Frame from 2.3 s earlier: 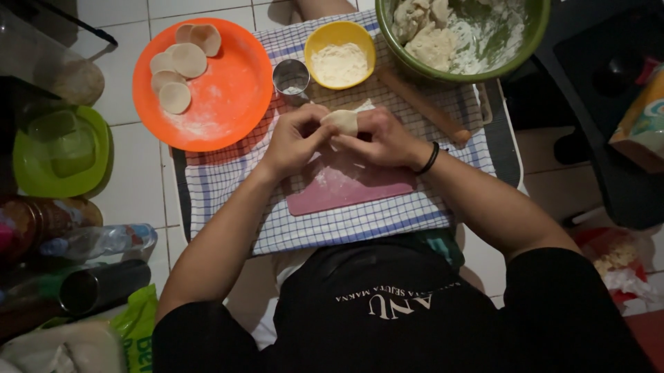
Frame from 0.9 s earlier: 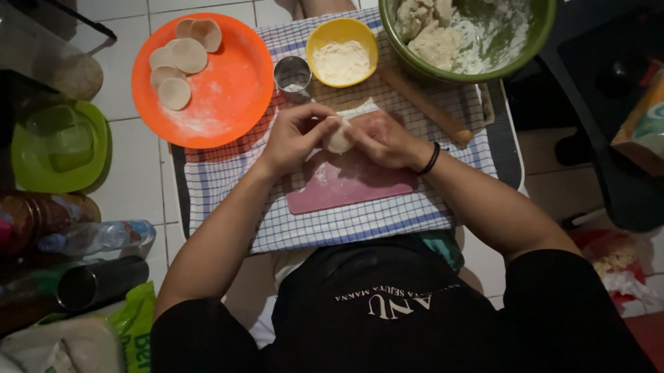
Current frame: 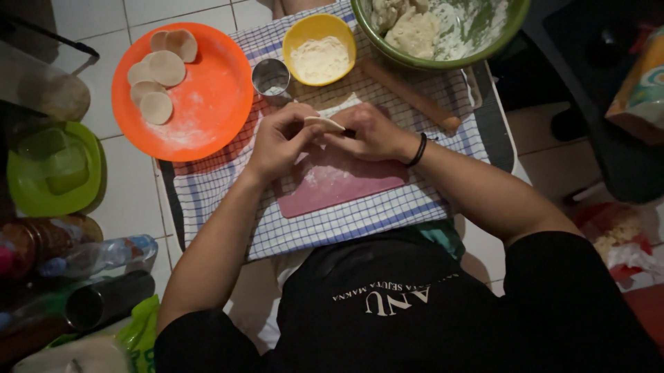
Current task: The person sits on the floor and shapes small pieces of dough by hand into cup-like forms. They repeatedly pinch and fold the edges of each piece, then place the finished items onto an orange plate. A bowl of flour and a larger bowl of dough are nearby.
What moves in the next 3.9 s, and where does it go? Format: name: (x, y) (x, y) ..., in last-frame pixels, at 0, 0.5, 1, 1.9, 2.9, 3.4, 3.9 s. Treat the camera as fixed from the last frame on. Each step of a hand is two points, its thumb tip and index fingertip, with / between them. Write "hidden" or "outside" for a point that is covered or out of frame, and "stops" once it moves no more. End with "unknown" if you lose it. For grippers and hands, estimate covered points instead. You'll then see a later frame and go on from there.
small piece of pale dough: (325, 124) (329, 130) (320, 107) (321, 114) (326, 117) (325, 113) (328, 108)
left hand: (322, 126)/(318, 126) (323, 138)/(315, 95) (311, 102)/(313, 100) (308, 101)/(312, 99) (324, 117)/(330, 112) (325, 117)/(327, 112) (323, 114)/(322, 107)
right hand: (319, 137)/(338, 145) (329, 130)/(314, 123) (321, 130)/(313, 85) (319, 143)/(310, 90) (330, 105)/(328, 109) (327, 104)/(326, 111) (330, 112)/(326, 113)

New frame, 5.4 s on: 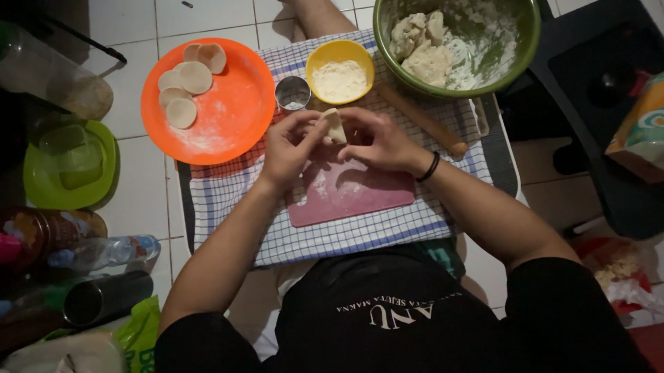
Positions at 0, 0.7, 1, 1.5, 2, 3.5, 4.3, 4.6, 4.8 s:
small piece of pale dough: (334, 127) (343, 133) (343, 134) (342, 142) (346, 139) (344, 140) (344, 130) (372, 132) (390, 132)
left hand: (329, 124)/(326, 113) (335, 132)/(337, 128) (336, 131)/(339, 122) (347, 157)/(346, 130) (343, 149)/(347, 138) (339, 146)/(341, 136) (341, 142)/(342, 122) (347, 150)/(349, 141) (364, 161)/(369, 149)
right hand: (334, 155)/(329, 113) (336, 148)/(342, 134) (338, 145)/(345, 139) (340, 140)/(352, 151) (338, 140)/(351, 157) (342, 135)/(335, 130) (340, 127)/(336, 119) (348, 134)/(348, 118) (324, 176)/(320, 163)

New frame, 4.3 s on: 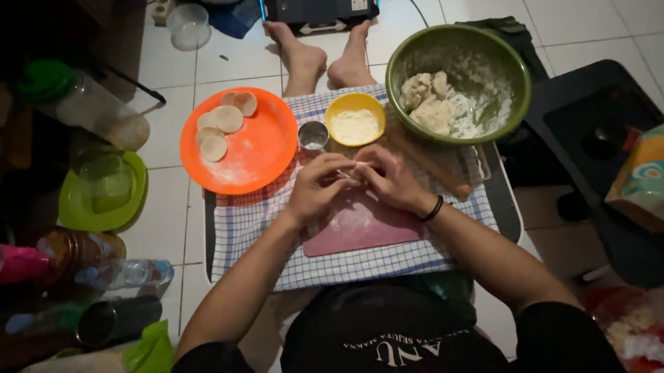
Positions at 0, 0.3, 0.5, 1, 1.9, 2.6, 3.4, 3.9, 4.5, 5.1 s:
small piece of pale dough: (357, 168) (382, 170) (399, 171) (440, 174) (453, 183) (449, 182) (450, 178) (372, 156) (352, 161) (356, 152)
left hand: (354, 178)/(355, 160) (358, 186)/(361, 177) (375, 196)/(379, 185) (446, 172)/(444, 164) (450, 178)/(455, 174) (449, 178)/(454, 169) (446, 177)/(452, 168) (366, 155)/(367, 140) (349, 163)/(349, 151) (353, 159)/(355, 146)
right hand: (353, 165)/(350, 157) (360, 171)/(361, 157) (337, 208)/(334, 196) (262, 296)/(249, 279) (282, 332)/(251, 287) (274, 298)/(257, 283) (280, 293)/(264, 283) (390, 193)/(382, 191) (360, 153)/(354, 147) (362, 139)/(347, 143)

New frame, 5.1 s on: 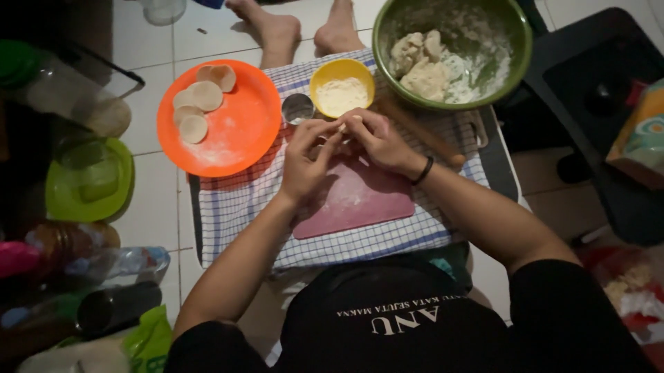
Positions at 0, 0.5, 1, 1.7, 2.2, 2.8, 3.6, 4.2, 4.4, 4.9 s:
small piece of pale dough: (343, 128) (352, 133) (350, 140) hidden hidden (361, 136) hidden hidden hidden hidden
left hand: (340, 136)/(341, 123) (338, 138)/(335, 120) (312, 128)/(334, 118) (348, 167)/(354, 140) (342, 144)/(345, 117) (338, 139)/(340, 113) (332, 134)/(339, 115) stops
right hand: (350, 114)/(334, 120) (346, 135)/(334, 141) (333, 151)/(330, 147) (348, 165)/(339, 151) (341, 155)/(336, 142) (350, 145)/(343, 144) (343, 157)/(352, 166) (333, 170)/(327, 136) (333, 165)/(331, 135) (338, 170)/(335, 158)

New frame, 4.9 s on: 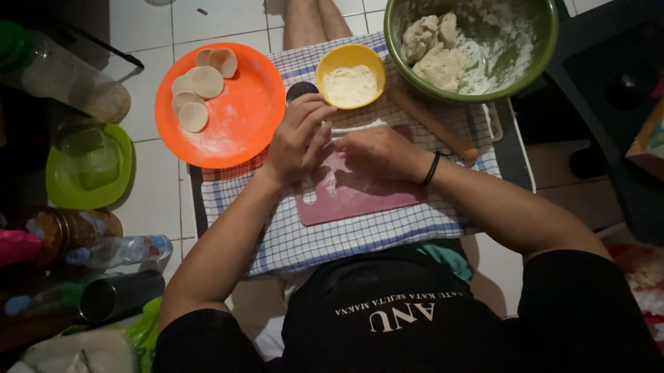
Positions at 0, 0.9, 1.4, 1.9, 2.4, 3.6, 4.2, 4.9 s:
right hand: (337, 163)/(334, 151) (351, 164)/(344, 153) (334, 162)/(328, 140) (337, 169)/(330, 143) (339, 157)/(332, 146) (336, 166)/(326, 146) (334, 156)/(327, 134) (331, 159)/(324, 133)

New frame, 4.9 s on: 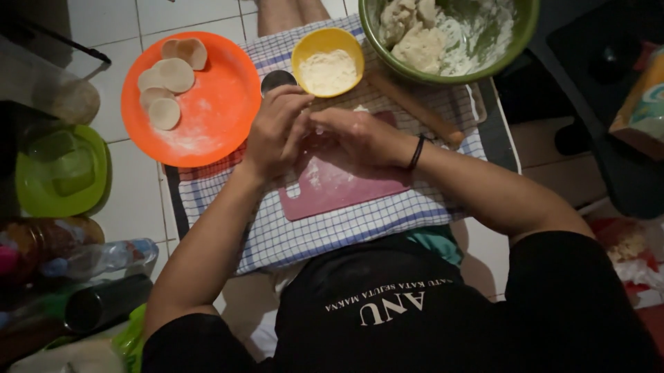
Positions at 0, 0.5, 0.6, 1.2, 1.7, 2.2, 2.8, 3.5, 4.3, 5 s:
right hand: (312, 149)/(302, 122) (320, 154)/(308, 138) (319, 154)/(308, 139) (321, 132)/(306, 111) (324, 142)/(312, 140) (315, 150)/(319, 134) (308, 145)/(301, 124) (309, 145)/(298, 120) (323, 136)/(300, 125) (322, 141)/(310, 134)

